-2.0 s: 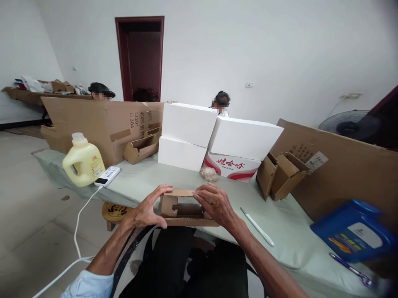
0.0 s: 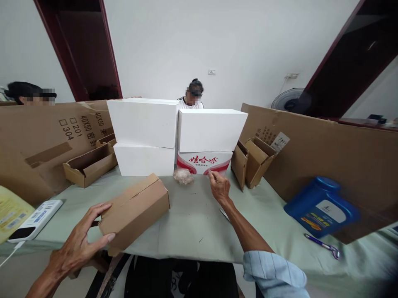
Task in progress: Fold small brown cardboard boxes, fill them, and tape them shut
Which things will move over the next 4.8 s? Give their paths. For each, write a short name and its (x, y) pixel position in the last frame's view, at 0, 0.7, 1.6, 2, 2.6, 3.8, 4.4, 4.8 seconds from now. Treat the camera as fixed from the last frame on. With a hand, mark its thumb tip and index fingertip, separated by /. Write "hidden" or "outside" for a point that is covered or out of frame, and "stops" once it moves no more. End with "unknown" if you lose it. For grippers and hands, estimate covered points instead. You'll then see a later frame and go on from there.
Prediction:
small brown cardboard box: (135, 213) (135, 208) (135, 211) (136, 237) (132, 258) (135, 250) (254, 186) (329, 170)
left hand: (111, 228)/(111, 205) (113, 232)/(111, 211) (118, 239)/(113, 208) (114, 254)/(108, 206) (106, 286)/(125, 221) (115, 229)/(91, 203) (132, 218)/(123, 201) (141, 224)/(139, 220)
right hand: (210, 172)/(207, 174) (185, 172)/(185, 175) (178, 181)/(180, 171) (169, 220)/(169, 200) (168, 263)/(162, 218) (176, 257)/(181, 224) (281, 240)/(275, 252) (338, 193)/(327, 197)

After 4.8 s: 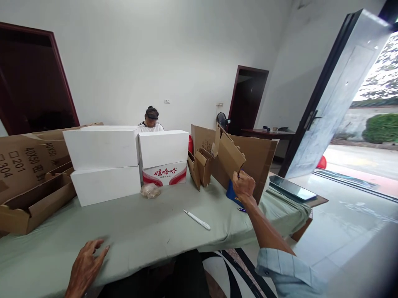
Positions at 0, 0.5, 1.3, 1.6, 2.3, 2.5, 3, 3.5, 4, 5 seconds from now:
small brown cardboard box: (228, 161) (213, 163) (207, 163) stops
small brown cardboard box: (36, 205) (36, 205) (36, 205) (36, 205) (36, 205) (46, 224) (45, 226) (47, 228) (86, 228) (129, 225)
left hand: (107, 245)/(105, 243) (109, 249)/(107, 247) (110, 248)/(106, 246) (108, 244)/(108, 242) (91, 244)/(92, 233) (43, 239)/(32, 222) (32, 241)/(37, 236) (21, 255)/(36, 235) (29, 257)/(42, 241) (85, 256)/(86, 213)
right hand: (235, 173)/(233, 177) (218, 173)/(218, 175) (210, 175)/(210, 174) (196, 182)/(195, 181) (188, 211)/(189, 212) (188, 211)/(189, 211) (189, 211)/(190, 210) (189, 211)/(190, 210) (184, 210)/(186, 205) (138, 225)/(142, 197)

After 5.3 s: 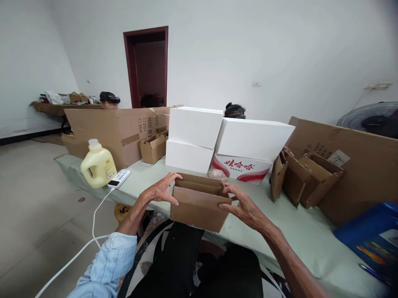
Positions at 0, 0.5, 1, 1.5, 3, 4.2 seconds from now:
small brown cardboard box: (200, 203) (202, 207) (199, 203) (204, 190) (200, 198) (201, 214)
left hand: (177, 205)/(184, 180) (176, 205)/(178, 184) (177, 207)/(179, 181) (178, 199)/(178, 173) (173, 210)/(174, 174) (181, 199)/(188, 201)
right hand: (220, 203)/(223, 198) (223, 210)/(232, 206) (222, 204)/(228, 211) (227, 198)/(224, 200) (222, 209)/(223, 215) (226, 194)/(227, 201)

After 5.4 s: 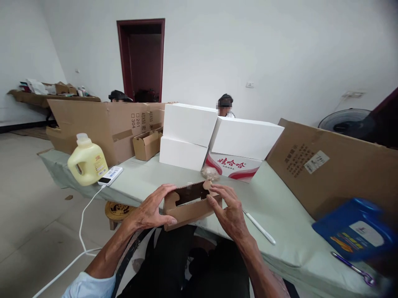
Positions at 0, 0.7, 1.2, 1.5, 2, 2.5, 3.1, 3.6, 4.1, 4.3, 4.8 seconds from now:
small brown cardboard box: (192, 204) (188, 205) (185, 205) (189, 205) (172, 197) (171, 196) (175, 195) (174, 196) (176, 194) (177, 194) (176, 202)
left hand: (173, 220)/(178, 188) (173, 215)/(178, 191) (174, 230)/(179, 200) (169, 226)/(178, 202) (155, 204)/(161, 184) (155, 203)/(163, 184) (156, 204)/(165, 185) (154, 205)/(164, 185) (155, 205)/(165, 183) (156, 207)/(165, 185) (148, 224)/(170, 192)
right hand: (209, 195)/(209, 190) (189, 186)/(189, 186) (189, 191)/(188, 196) (199, 179)/(198, 185) (248, 175)/(245, 182) (231, 170)/(229, 172) (208, 182)/(209, 180) (209, 178)/(210, 179) (207, 177)/(211, 176) (211, 173)/(213, 173) (191, 211)/(185, 201)

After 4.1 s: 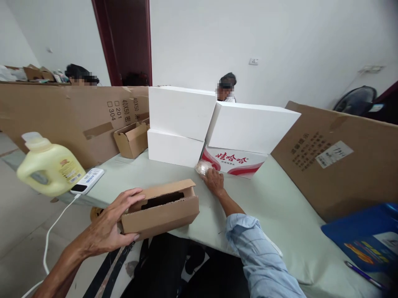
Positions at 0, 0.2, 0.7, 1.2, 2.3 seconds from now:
small brown cardboard box: (160, 209) (157, 216) (154, 234) (171, 219) (178, 204)
left hand: (133, 226)/(145, 197) (133, 230)/(144, 200) (122, 256)/(152, 209) (134, 238)/(137, 201) (165, 175)/(139, 153)
right hand: (203, 175)/(207, 173) (207, 172)/(209, 171) (178, 235)/(171, 222) (195, 221)/(198, 199) (201, 227)/(205, 239)

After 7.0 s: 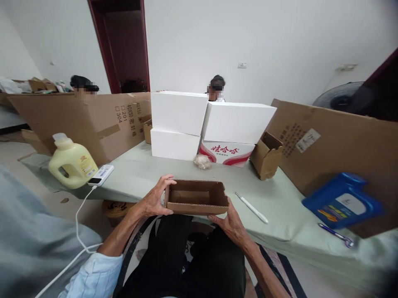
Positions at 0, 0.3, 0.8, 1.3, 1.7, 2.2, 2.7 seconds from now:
left hand: (170, 212)/(176, 185) (168, 210)/(176, 188) (166, 209)/(174, 191) (168, 214)/(175, 185) (169, 204)/(172, 180) (168, 211)/(174, 177) (171, 214)/(176, 181)
right hand: (209, 212)/(218, 190) (212, 212)/(219, 187) (211, 212)/(218, 214) (211, 219)/(217, 225) (214, 207)/(222, 180) (217, 189)/(211, 196) (221, 183)/(210, 199)

